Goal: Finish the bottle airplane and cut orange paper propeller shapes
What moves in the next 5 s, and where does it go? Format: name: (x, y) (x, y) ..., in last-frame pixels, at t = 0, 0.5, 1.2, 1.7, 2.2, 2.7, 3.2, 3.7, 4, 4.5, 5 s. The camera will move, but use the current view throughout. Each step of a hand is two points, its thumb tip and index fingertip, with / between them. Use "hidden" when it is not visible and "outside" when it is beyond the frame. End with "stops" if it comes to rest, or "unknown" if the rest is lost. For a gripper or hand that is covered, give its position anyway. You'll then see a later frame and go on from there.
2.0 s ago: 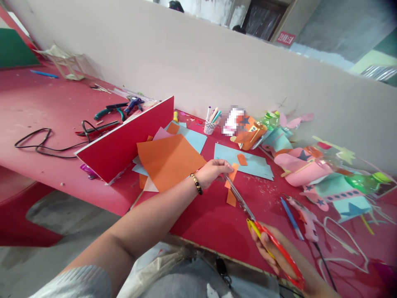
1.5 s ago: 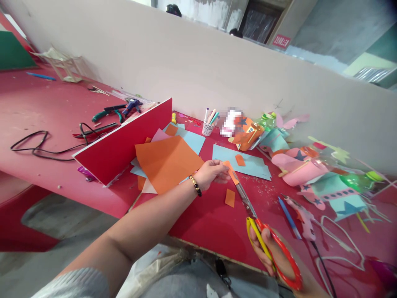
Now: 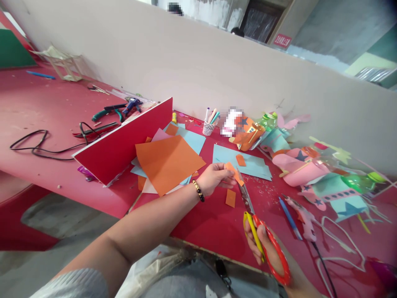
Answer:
red and yellow scissors: (251, 214) (251, 215) (251, 216) (250, 214) (251, 215) (253, 215) (257, 221) (261, 223) (262, 224) (262, 223) (251, 205)
orange paper propeller cutout: (234, 174) (235, 175) (235, 176) (235, 178) (235, 180) (236, 182) (234, 185) (233, 187) (233, 186) (233, 186) (229, 170)
left hand: (237, 173)/(232, 174) (236, 173)/(232, 175) (238, 174)/(233, 177) (240, 176)/(233, 179) (239, 178)/(234, 180) (242, 184)/(234, 185) (240, 188)/(235, 189) (235, 190)/(234, 190) (235, 191)/(234, 191) (236, 191)/(232, 190) (234, 177)/(230, 172)

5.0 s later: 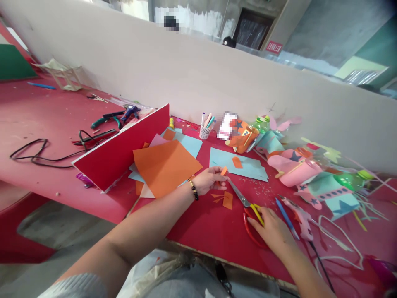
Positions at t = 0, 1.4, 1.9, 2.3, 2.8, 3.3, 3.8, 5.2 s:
red and yellow scissors: (248, 206) (269, 203) stops
orange paper propeller cutout: (224, 172) (238, 180) (232, 179) (234, 180) (239, 181) (239, 176) (234, 182) (228, 185)
left hand: (229, 179)/(226, 175) (234, 182)/(228, 181) (233, 178)/(229, 177) (232, 180)/(231, 177) (232, 185)/(230, 182) (228, 175)/(221, 178) (231, 183)/(228, 182) (232, 180)/(225, 181)
right hand: (253, 216)/(256, 210) (242, 177)/(244, 181) (232, 183)/(236, 187) (232, 184)/(237, 187) (248, 177)/(250, 180) (253, 173)/(255, 177) (244, 176)/(246, 178) (238, 181)/(239, 168)

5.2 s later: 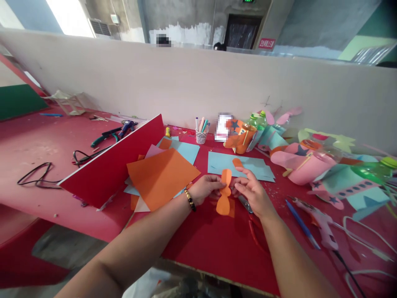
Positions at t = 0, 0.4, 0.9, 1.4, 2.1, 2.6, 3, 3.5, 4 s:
orange paper propeller cutout: (225, 191) (222, 179) (226, 176) (223, 180) (229, 181) (228, 181) stops
left hand: (229, 185)/(222, 187) (221, 175)/(215, 178) (229, 182)/(225, 184) (227, 180)/(223, 183) (225, 179)/(220, 181) (225, 179)/(217, 180) (222, 178)/(214, 174) stops
right hand: (236, 186)/(236, 171) (231, 190)/(230, 185) (231, 184)/(233, 181) (228, 189)/(231, 182) (238, 185)/(238, 181) (237, 181)/(242, 184) (240, 181)/(247, 181) (236, 183)/(237, 180) (237, 182)/(239, 176)

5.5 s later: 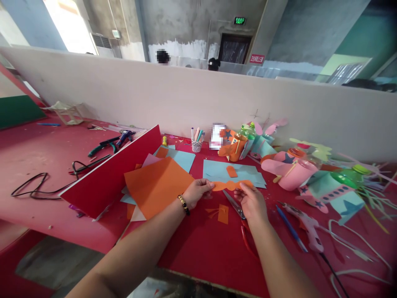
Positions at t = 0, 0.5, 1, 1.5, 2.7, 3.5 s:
orange paper propeller cutout: (230, 185) (230, 181) (228, 171) stops
large orange paper sheet: (158, 185) (158, 185) (158, 185) (158, 185) (191, 204) (183, 212)
left hand: (216, 184)/(210, 188) (209, 176)/(204, 184) (206, 174)/(203, 183) (168, 165)/(169, 164) (190, 254)/(193, 235) (173, 150)/(173, 147)
right hand: (240, 183)/(241, 185) (243, 181)/(246, 183) (238, 166)/(239, 170) (234, 220)/(235, 213) (212, 251)/(212, 228) (200, 257)/(195, 234)

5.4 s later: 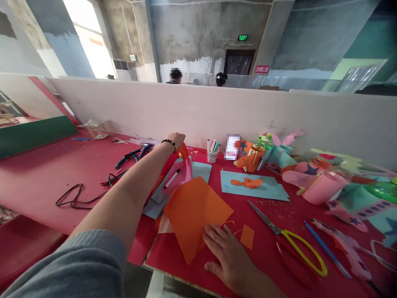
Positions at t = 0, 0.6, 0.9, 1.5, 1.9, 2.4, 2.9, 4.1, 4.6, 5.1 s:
large orange paper sheet: (195, 213) (217, 226) (217, 226) (217, 226) (217, 226) (217, 226) (217, 226) (217, 226) (212, 218) (208, 215)
long orange paper strip: hidden (220, 166) (242, 240) (267, 250) (264, 253) (260, 279) (253, 278) (252, 261) stops
right hand: (208, 266)/(201, 236) (245, 213)/(265, 188) (256, 249)/(263, 209) (276, 240)/(278, 224) (275, 236)/(277, 231) (270, 233)/(268, 228) (264, 234)/(265, 240) (271, 230)/(273, 239) (274, 236)/(273, 242) (273, 238)/(274, 247)

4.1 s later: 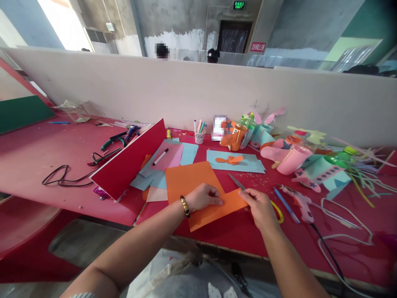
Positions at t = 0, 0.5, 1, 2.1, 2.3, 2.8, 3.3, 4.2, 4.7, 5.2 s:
red and yellow scissors: (253, 195) (253, 195) (253, 195) (253, 195) (253, 195) (253, 195) (253, 195) (261, 203) hidden hidden
large orange paper sheet: (189, 182) (195, 188) (193, 187) (165, 168) stops
long orange paper strip: (218, 209) (220, 210) (220, 211) (218, 210) (217, 211) (217, 209) (217, 209) (214, 193) (210, 186) (208, 183)
left hand: (227, 203)/(220, 204) (192, 176)/(187, 163) (185, 173)/(188, 163) (225, 206)/(213, 208) (225, 207)/(211, 207) (223, 205)/(208, 206) (222, 204)/(213, 208) (216, 190)/(212, 194) (210, 183)/(208, 187) (208, 182)/(205, 186)
right hand: (240, 191)/(242, 198) (244, 197)/(243, 202) (243, 198)/(244, 205) (239, 197)/(240, 201) (236, 198)/(237, 203) (239, 196)/(242, 207) (240, 194)/(238, 197) (267, 218)/(266, 214) unknown

